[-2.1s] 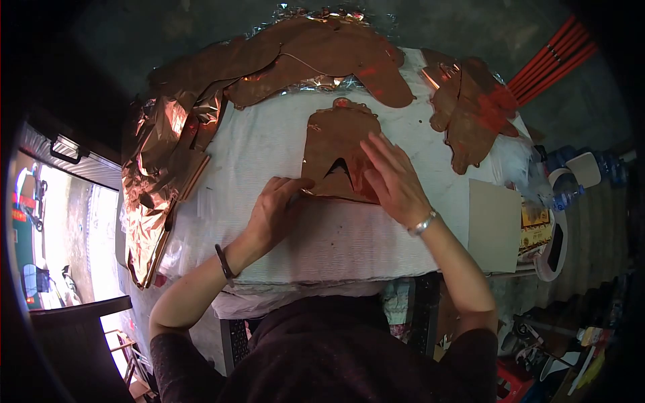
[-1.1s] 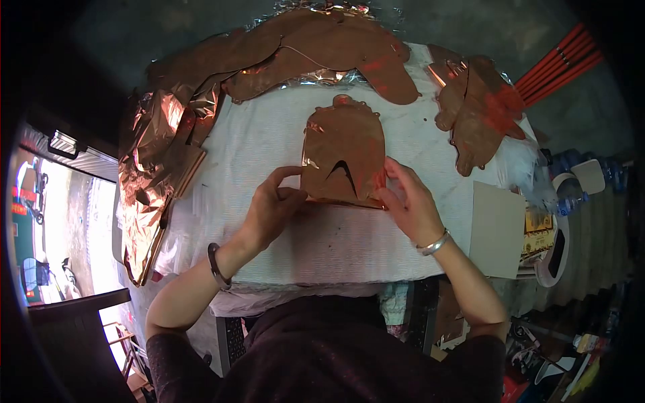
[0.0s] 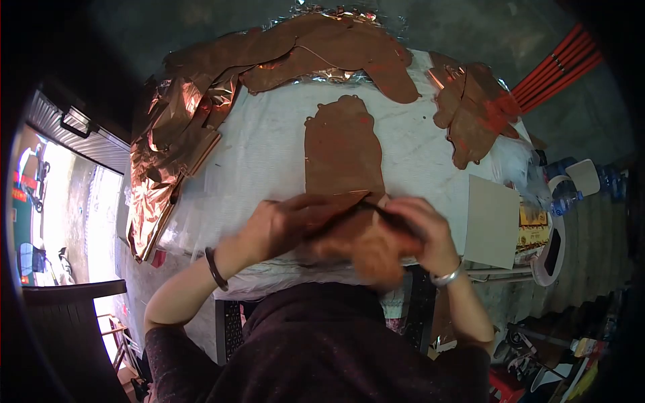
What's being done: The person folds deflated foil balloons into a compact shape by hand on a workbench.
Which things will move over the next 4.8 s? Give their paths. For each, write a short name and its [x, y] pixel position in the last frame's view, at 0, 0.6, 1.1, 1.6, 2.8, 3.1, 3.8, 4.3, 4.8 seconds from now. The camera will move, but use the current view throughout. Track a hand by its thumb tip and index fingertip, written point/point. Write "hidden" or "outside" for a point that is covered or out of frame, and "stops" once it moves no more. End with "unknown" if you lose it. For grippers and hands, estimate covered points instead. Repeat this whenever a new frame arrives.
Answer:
copper foil balloon: [346, 186] [344, 210] [346, 202] [348, 205] [336, 205] [329, 199] stops
left hand: [320, 225]/[336, 208] [300, 225]/[306, 199] [341, 229]/[332, 184] [321, 219]/[321, 191] [297, 236]/[297, 211] [280, 206]/[269, 184] [299, 209]/[298, 173] stops
right hand: [395, 230]/[391, 205] [398, 249]/[395, 219] [368, 226]/[377, 202] [375, 220]/[379, 205] [382, 221]/[391, 194] [371, 225]/[385, 194] [366, 214]/[386, 183] [375, 171]/[384, 152] [367, 170]/[377, 150]

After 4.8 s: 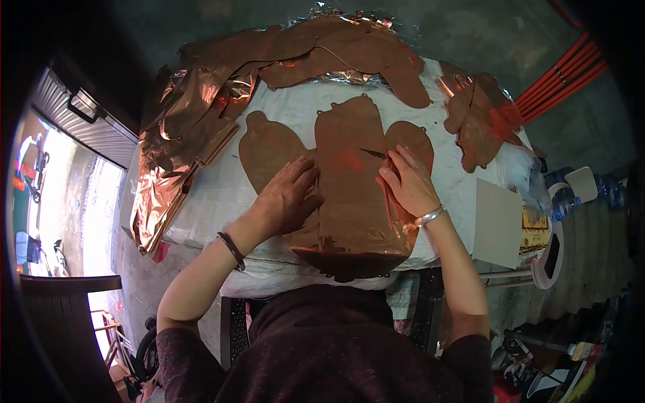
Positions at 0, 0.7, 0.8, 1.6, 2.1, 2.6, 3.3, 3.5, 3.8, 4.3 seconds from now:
left hand: [317, 199]/[319, 169] [319, 198]/[324, 173] [320, 197]/[324, 173] [322, 191]/[328, 168] [322, 192]/[329, 168] [322, 185]/[329, 162] [322, 173]/[331, 152] stops
right hand: [384, 169]/[394, 151] [425, 169]/[433, 156] [437, 178]/[444, 167] [422, 190]/[424, 192] [421, 191]/[426, 197] [420, 185]/[423, 190] [357, 292]/[347, 275] [357, 290]/[353, 282] [362, 289]/[358, 282] [367, 273]/[363, 265]

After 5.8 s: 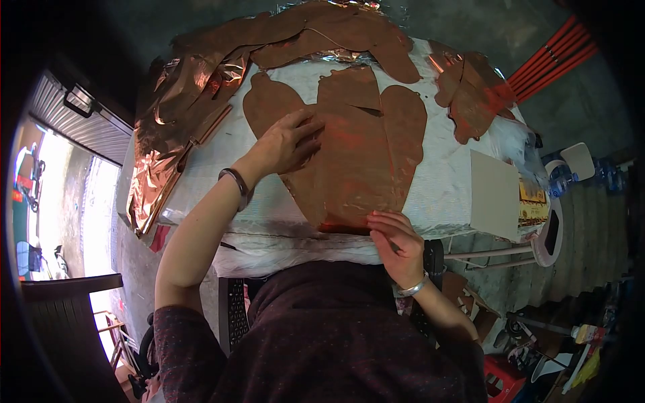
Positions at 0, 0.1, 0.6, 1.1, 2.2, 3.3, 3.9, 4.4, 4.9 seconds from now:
right hand: [374, 233]/[371, 225] [375, 232]/[372, 224] [368, 238]/[364, 229] [365, 242]/[359, 227] [370, 238]/[363, 228] [358, 254]/[354, 224] [352, 245]/[346, 219] [350, 248]/[347, 219] [346, 250]/[347, 220]

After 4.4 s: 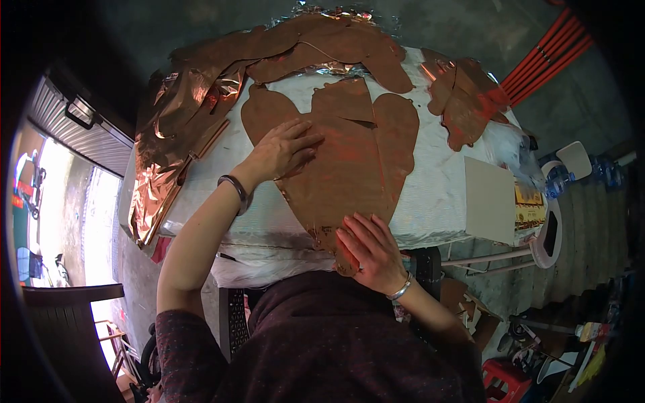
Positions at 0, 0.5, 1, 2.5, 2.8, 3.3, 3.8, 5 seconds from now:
copper foil balloon: [343, 168] [343, 168] [340, 167] [332, 166] [332, 168] [329, 168] [328, 167] [336, 171]
left hand: [311, 153]/[320, 135] [310, 154]/[319, 137] [310, 154]/[319, 139] [308, 157]/[320, 141] [309, 158]/[321, 140] [306, 153]/[317, 135] [285, 138]/[290, 127] [338, 137]/[345, 119]
right hand: [345, 257]/[341, 229] [342, 260]/[342, 230] [414, 213]/[410, 196] [350, 134]/[365, 114] [347, 136]/[364, 115] [346, 136]/[364, 115] [346, 137]/[364, 115] [355, 185]/[367, 150]

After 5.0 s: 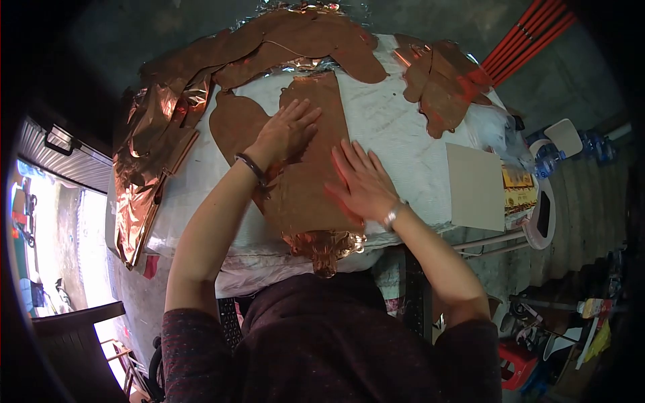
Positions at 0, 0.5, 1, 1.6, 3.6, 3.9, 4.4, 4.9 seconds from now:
left hand: [310, 136]/[316, 116] [311, 137]/[315, 123] [311, 136]/[315, 119] [233, 158]/[233, 137] [288, 233]/[282, 211] [262, 169]/[250, 157] [303, 150]/[304, 139] [308, 122]/[304, 97]
right hand: [330, 185]/[340, 147] [327, 150]/[338, 118] [320, 142]/[337, 115] unknown

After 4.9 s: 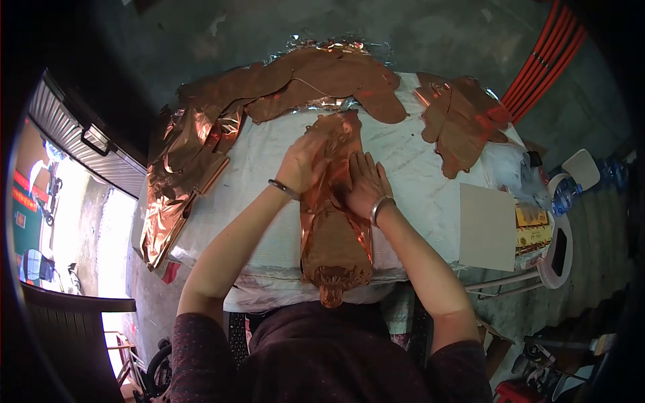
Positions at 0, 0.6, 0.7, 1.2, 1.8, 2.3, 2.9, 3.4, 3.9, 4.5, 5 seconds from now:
left hand: [328, 160]/[325, 136] [331, 174]/[320, 147] [330, 174]/[319, 147] [329, 175]/[318, 146] [331, 178]/[319, 147] [300, 205]/[302, 177] [321, 200]/[316, 163] [296, 247]/[307, 217] [323, 228]/[323, 187] [309, 237]/[318, 205] [291, 255]/[302, 223]
right hand: [339, 183]/[355, 154] [345, 183]/[355, 158] [344, 182]/[355, 159] [341, 179]/[358, 157] [323, 145]/[318, 127] [322, 147]/[318, 127] unknown

